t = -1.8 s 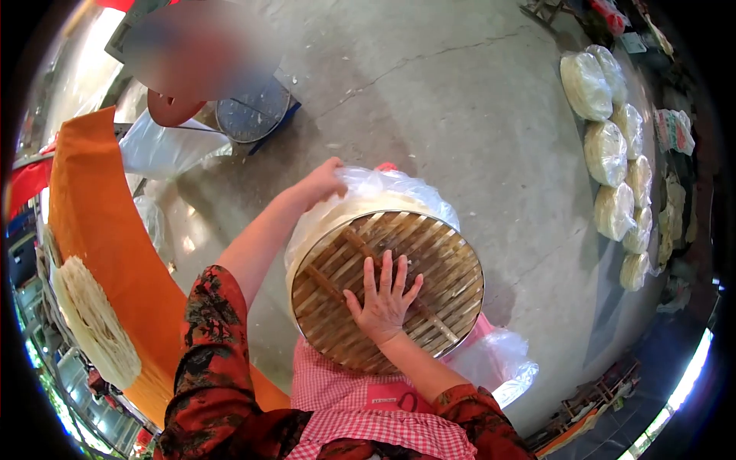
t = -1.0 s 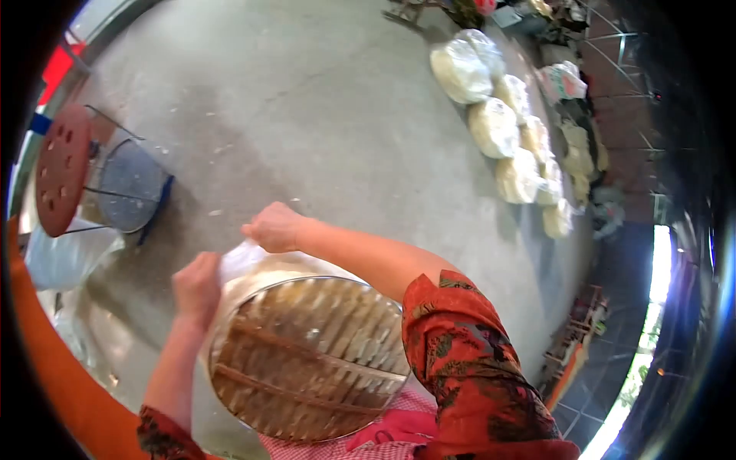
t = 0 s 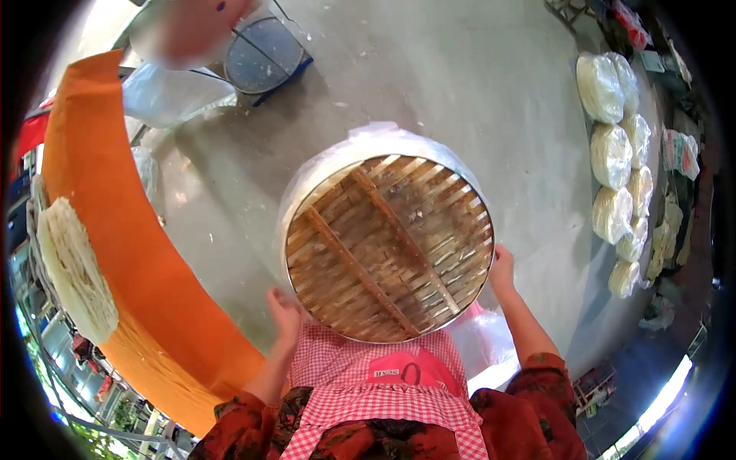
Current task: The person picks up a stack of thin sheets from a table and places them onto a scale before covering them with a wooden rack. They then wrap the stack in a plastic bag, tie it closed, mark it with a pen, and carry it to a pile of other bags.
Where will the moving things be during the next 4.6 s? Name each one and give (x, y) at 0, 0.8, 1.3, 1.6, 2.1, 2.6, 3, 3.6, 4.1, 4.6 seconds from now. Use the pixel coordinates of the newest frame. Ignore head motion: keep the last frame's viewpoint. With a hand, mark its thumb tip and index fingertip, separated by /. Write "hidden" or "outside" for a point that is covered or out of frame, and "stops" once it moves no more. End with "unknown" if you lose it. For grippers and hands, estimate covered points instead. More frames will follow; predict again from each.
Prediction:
round bamboo rack: (389, 248) (389, 248) (389, 248) (389, 248) (389, 248) (389, 248) (365, 259) (197, 59) outside outside
clear plastic bag: (374, 144) (352, 153) (377, 198) (384, 213) (354, 347) (393, 370) (294, 341) hidden hidden hidden
thick stack of thin round sheets: (339, 164) (339, 164) (339, 164) hidden hidden hidden (341, 168) (252, 35) hidden hidden
left hand: (287, 303)/(278, 286) (261, 194)/(258, 200) (295, 337)/(295, 322) (282, 386)/(285, 377) (390, 409)/(397, 416) (410, 458)/outside (260, 276)/(273, 282) (148, 111)/(176, 93) (114, 67)/(140, 51) unknown
right hand: (486, 252)/(484, 251) (475, 145)/(476, 154) (473, 297)/(476, 294) (507, 345)/(503, 341) (406, 441)/(431, 421) (410, 380)/(401, 367) (495, 398)/(457, 418) unknown

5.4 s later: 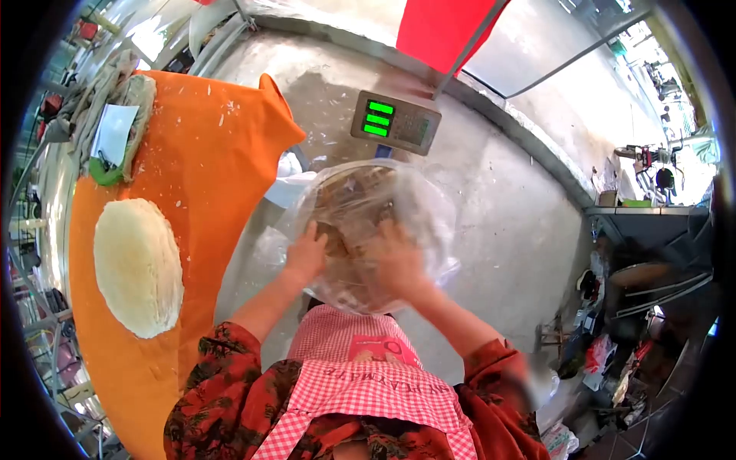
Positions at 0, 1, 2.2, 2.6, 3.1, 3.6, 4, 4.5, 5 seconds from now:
round bamboo rack: (366, 228) (366, 228) (366, 228) (370, 238) (347, 229) (209, 138) (214, 133) stops
clear plastic bag: (370, 236) (372, 267) (324, 189) stops
stack of thin round sheets: (138, 267) (138, 267) (138, 267) (138, 267) (138, 267) (138, 267) (138, 267) (139, 268) (126, 276)
left hand: (325, 256)/(328, 237) (282, 247)/(283, 242) (287, 260)/(290, 264) (292, 269)/(295, 273) (305, 268)/(306, 272) (216, 336)/(217, 337) (179, 349)/(182, 349) (174, 363)/(177, 362) (146, 350)/(155, 343)
right hand: (383, 266)/(380, 248) (462, 236)/(456, 232) (451, 259)/(450, 261) (441, 249)/(444, 253) (443, 253)/(448, 232) (236, 169)/(240, 167) (155, 259)/(165, 265) (149, 246)/(163, 259) (124, 260)/(127, 263)

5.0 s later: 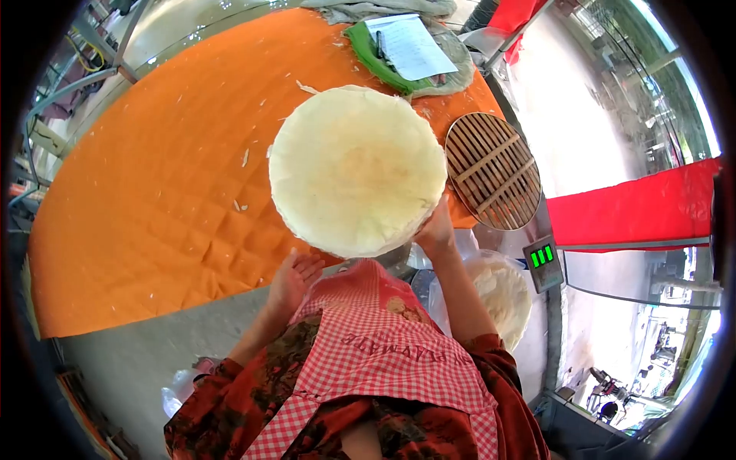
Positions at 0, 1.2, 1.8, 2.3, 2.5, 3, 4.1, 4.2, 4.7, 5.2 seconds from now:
stack of thin round sheets: (357, 171) (359, 172) (354, 173) (438, 230) (491, 295) (502, 337) (501, 314) stops
left hand: (291, 250)/(310, 255) (288, 169)/(295, 170) (292, 171)/(303, 173) (397, 207)/(392, 195) (478, 275)/(475, 257) (501, 316)/(500, 302) (496, 298)/(504, 277) (491, 330)/(506, 317) (468, 352)/(480, 345) (286, 321)/(285, 314)
right hand: (441, 193)/(412, 183) (429, 203)/(412, 197) (430, 178)/(421, 177) (500, 287)/(494, 275) (516, 345)/(514, 338) (515, 377)/(511, 371) (515, 359)/(517, 361) (525, 346)/(540, 345) (529, 312)/(544, 306) (445, 293)/(445, 288)

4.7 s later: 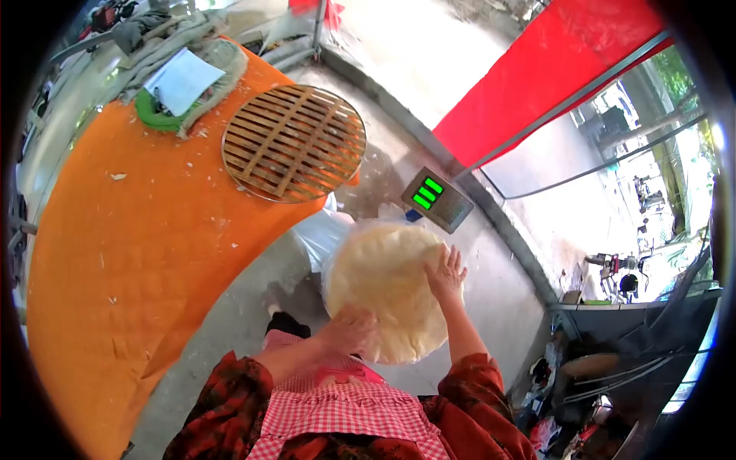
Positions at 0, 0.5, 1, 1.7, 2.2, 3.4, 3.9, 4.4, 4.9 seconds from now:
left hand: (360, 347)/(371, 334) (186, 382)/(183, 376) (196, 442)/(195, 441) outside outside unknown
right hand: (425, 265)/(444, 247) (285, 298)/(287, 292) (241, 192)/(239, 186) (90, 415)/(89, 416) (105, 446)/(102, 443) unknown

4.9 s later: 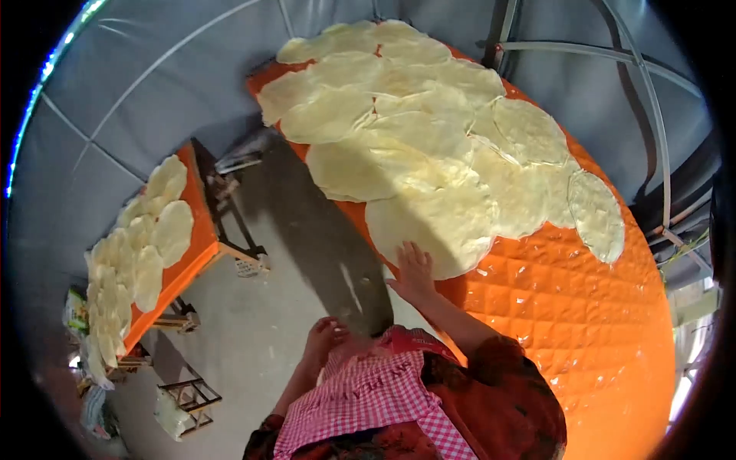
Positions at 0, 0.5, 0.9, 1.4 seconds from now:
thin round sheet: (431, 230) (425, 215) (423, 217) (420, 205)
left hand: (334, 322)/(337, 318) (335, 202)/(340, 202) (329, 199)/(339, 205) (360, 202)/(376, 209)
right hand: (394, 277)/(401, 253) (391, 250)/(396, 233) (399, 247)/(397, 231) (396, 236)/(396, 227)

